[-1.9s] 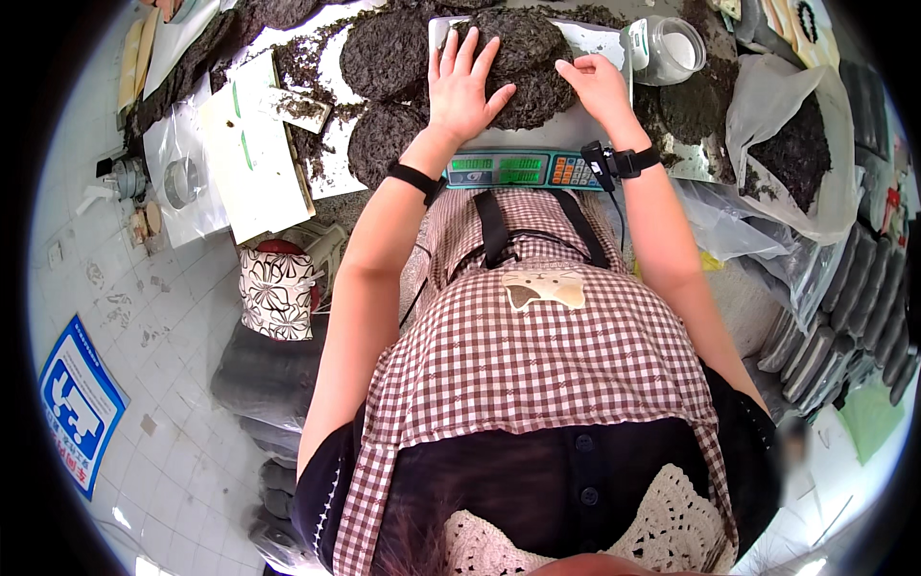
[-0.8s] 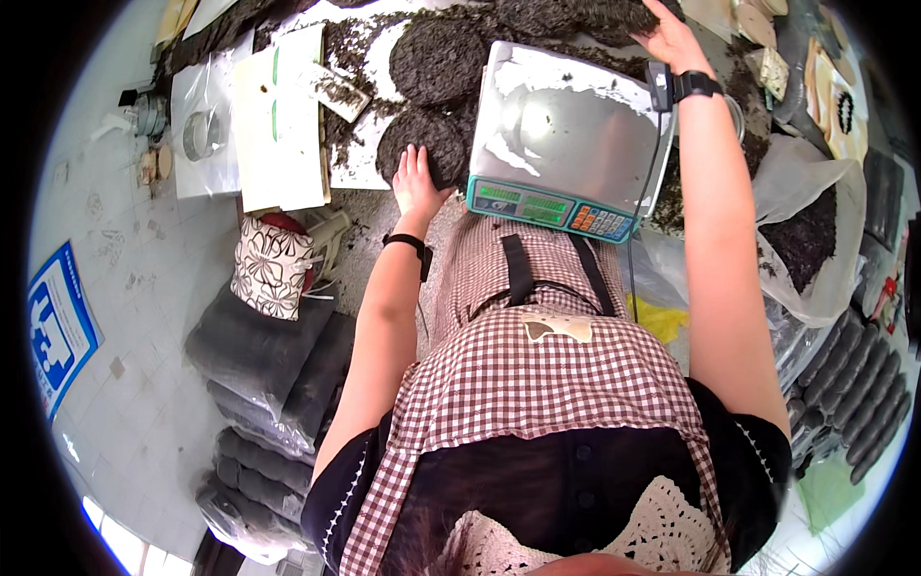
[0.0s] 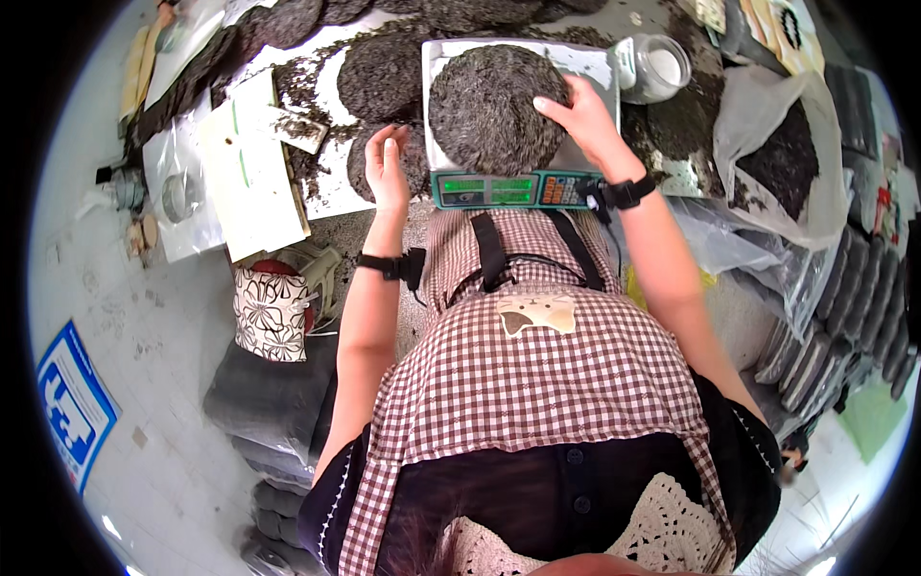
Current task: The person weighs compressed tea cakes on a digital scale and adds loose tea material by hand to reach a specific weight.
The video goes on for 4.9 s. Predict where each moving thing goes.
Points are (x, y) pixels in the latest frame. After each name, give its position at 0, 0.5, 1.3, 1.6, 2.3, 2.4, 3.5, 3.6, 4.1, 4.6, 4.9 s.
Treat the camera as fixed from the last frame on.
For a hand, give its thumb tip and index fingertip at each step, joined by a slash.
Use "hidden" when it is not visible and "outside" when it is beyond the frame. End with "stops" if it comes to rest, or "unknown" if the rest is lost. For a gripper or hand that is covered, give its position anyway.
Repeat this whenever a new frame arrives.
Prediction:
round dark tea cake: (498, 109) (503, 108) (634, 10) (666, 1) hidden hidden hidden hidden hidden hidden hidden
round dark tea cake: (389, 161) (388, 168) (351, 146) (469, 103) (531, 94) (531, 94) hidden hidden hidden hidden hidden
round dark tea cake: (381, 78) (381, 78) (381, 78) (381, 78) (382, 113) (380, 121) (540, 108) (556, 108) (537, 129) (533, 130) (530, 133)
left hand: (399, 143)/(391, 131) (410, 204)/(390, 163) (320, 188)/(318, 180) (395, 122)/(406, 113) (420, 139)/(386, 108) (417, 145)/(380, 117) (406, 135)/(384, 111) (443, 140)/(422, 106) (514, 135)/(513, 120) (512, 145)/(512, 121) (514, 146)/(515, 123)
right hand: (537, 100)/(548, 77) (639, 141)/(646, 133) (663, 11)/(659, 9) (594, 76)/(581, 64) (622, 159)/(639, 145) (602, 117)/(626, 110) (576, 113)/(587, 104) (588, 135)/(597, 122) (561, 182)/(553, 170) (588, 128)/(591, 123) (573, 105)/(576, 104)

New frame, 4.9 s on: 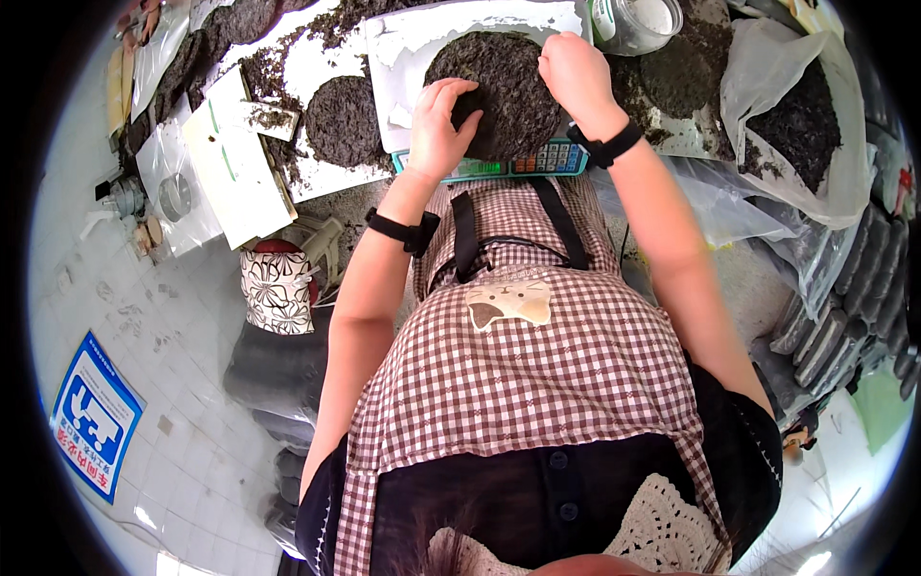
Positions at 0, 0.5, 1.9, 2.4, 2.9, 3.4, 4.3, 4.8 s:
round dark tea cake: (494, 96) (497, 91) (661, 85) (501, 66) (666, 94) (498, 45) (613, 82) (600, 74)
round dark tea cake: (347, 121) (347, 121) (466, 75) (456, 96) (456, 96) (462, 105) hidden hidden
round dark tea cake: hidden hidden (330, 132) (330, 132) (330, 132) (330, 132) (355, 118) (368, 112)
left hand: (477, 113)/(473, 88) (449, 109)/(443, 90) (415, 58)/(387, 45) (429, 6)/(414, 8) (413, 29)/(387, 16) (448, 73)/(408, 56) (409, 140)/(360, 103) (418, 124)/(372, 101)
right hand: (544, 61)/(549, 59) (672, 9)/(678, 5) (710, 133)/(705, 100) (545, 76)/(567, 51) (703, 112)/(699, 91) (557, 48)/(541, 35) (656, 103)/(645, 84) (647, 92)/(633, 74)

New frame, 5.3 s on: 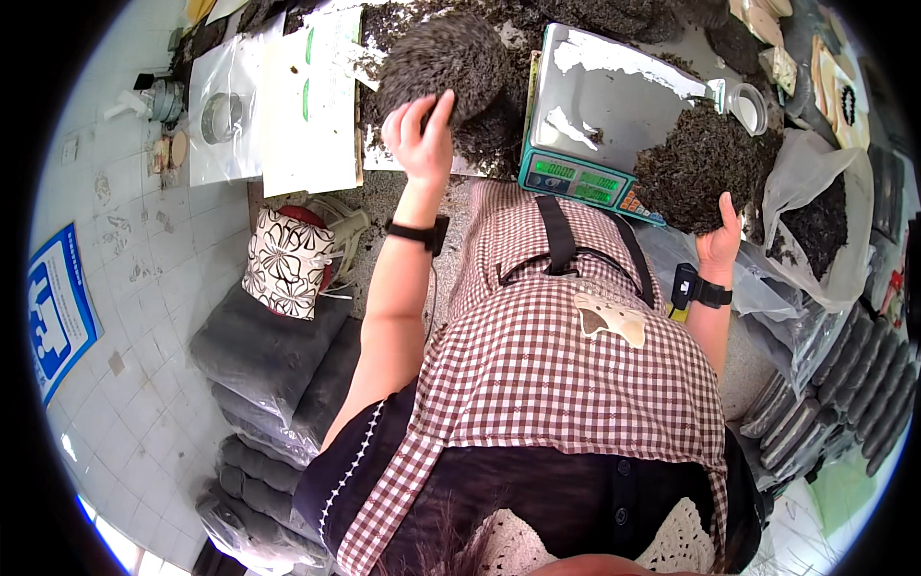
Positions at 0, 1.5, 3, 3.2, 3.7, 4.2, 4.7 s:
round dark tea cake: (695, 170) (656, 99) (666, 187) (685, 197) (679, 227) (703, 221) (625, 104)
round dark tea cake: (443, 72) (631, 120) (649, 54) (673, 21) (567, 9) hidden hidden
round dark tea cake: (486, 127) (486, 127) (486, 127) (456, 117) (424, 108) (381, 63) (571, 99)
left hand: (447, 116)/(456, 97) (629, 54)/(614, 48) (671, 53)/(635, 0) outside (455, 147)/(415, 102) (376, 86)/(376, 78) (525, 72)/(504, 62)
right hand: (724, 192)/(721, 172) (670, 132)/(678, 117) (695, 187)/(691, 169) (712, 204)/(710, 186) (705, 232)/(701, 212) (730, 224)/(724, 202) (660, 105)/(647, 91)

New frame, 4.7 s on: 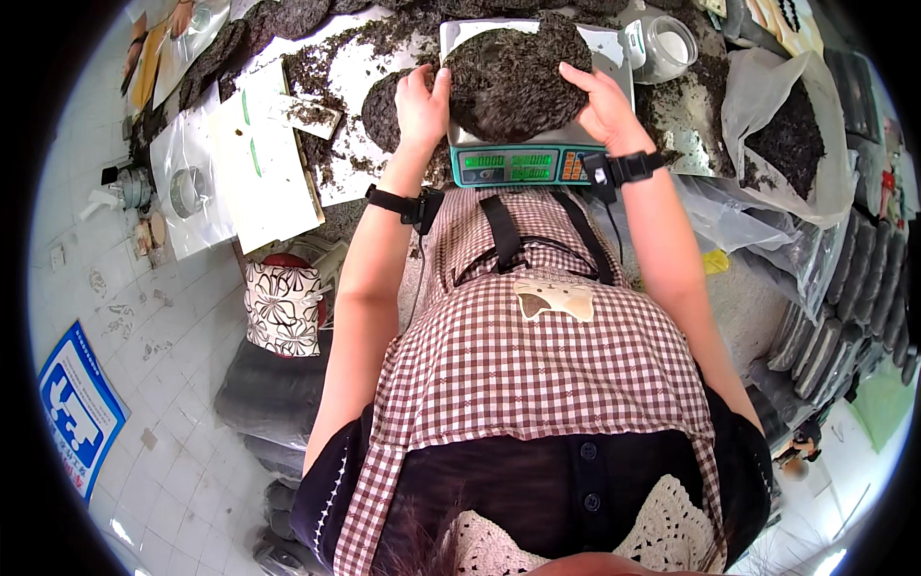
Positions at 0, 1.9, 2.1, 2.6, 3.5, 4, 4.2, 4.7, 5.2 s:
round dark tea cake: (544, 75) (676, 123) (664, 125) (668, 152) (633, 97) (538, 84) hidden hidden hidden
round dark tea cake: (492, 86) (434, 9) outside outside hidden hidden hidden hidden hidden
round dark tea cake: (389, 111) (389, 111) (389, 111) (386, 103) (508, 85) (508, 85) (518, 68) (503, 69) (517, 80)
left hand: (445, 74)/(426, 70) outside/(377, 15) outside (435, 144)/(394, 106) (429, 74)/(400, 65) (536, 47)/(526, 29) (504, 32)/(487, 20) (436, 48)/(402, 41) (520, 72)/(487, 35)
right hand: (578, 65)/(564, 56) (687, 133)/(696, 124) (679, 133)/(688, 124) (679, 167)/(687, 145) (654, 92)/(650, 76) (570, 74)/(569, 69) (626, 48)/(611, 54) (633, 89)/(628, 91) (529, 82)/(543, 76)

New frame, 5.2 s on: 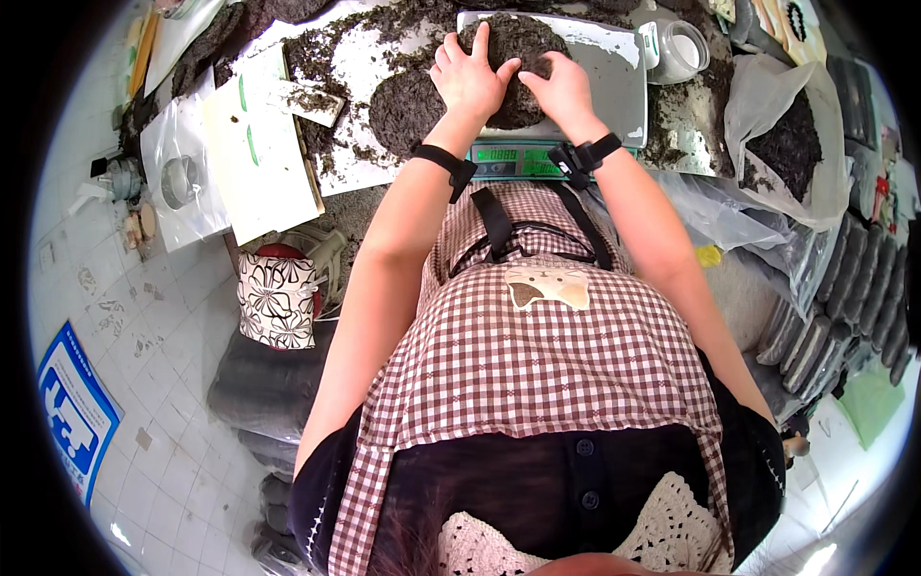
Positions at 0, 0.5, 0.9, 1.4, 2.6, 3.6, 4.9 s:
round dark tea cake: (512, 69) (523, 76) (476, 69) (304, 9) outside stops
left hand: (516, 61)/(484, 23) (519, 66)/(464, 30) (463, 66)/(410, 59) outside/(316, 12) (435, 76)/(420, 72) (499, 86)/(482, 51) (523, 71)/(529, 58)
right hand: (524, 71)/(539, 66) (591, 71)/(592, 63) (577, 71)/(572, 61) (633, 117)/(634, 101) (550, 115)/(552, 73) (587, 87)/(608, 89) (661, 178)/(666, 168)

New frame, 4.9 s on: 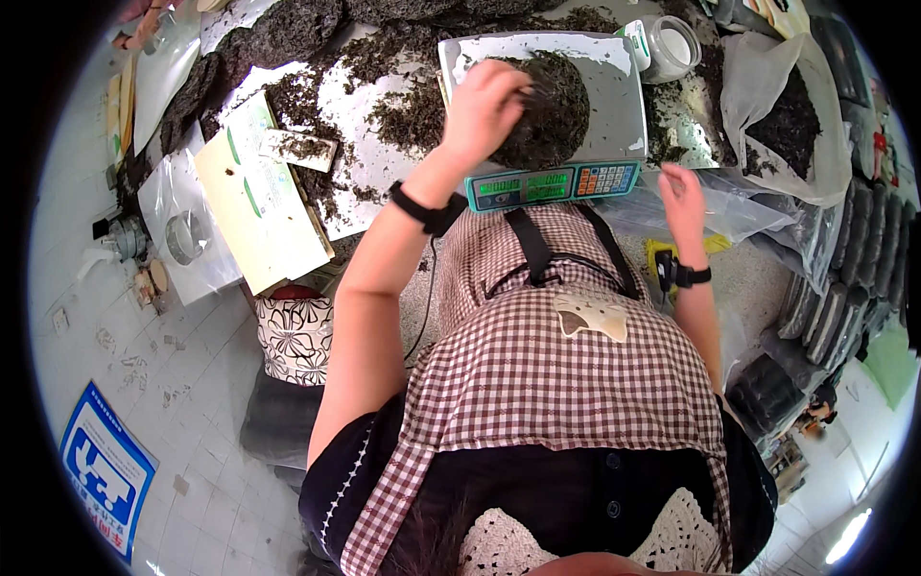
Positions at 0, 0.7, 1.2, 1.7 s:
round dark tea cake: (535, 109) (535, 109) (552, 76) outside
left hand: (512, 95)/(516, 82) (501, 104)/(476, 65) (525, 69)/(482, 31) (455, 39)/(418, 17)
right hand: (662, 179)/(665, 167) (595, 110)/(602, 119) (572, 81)/(572, 77) outside

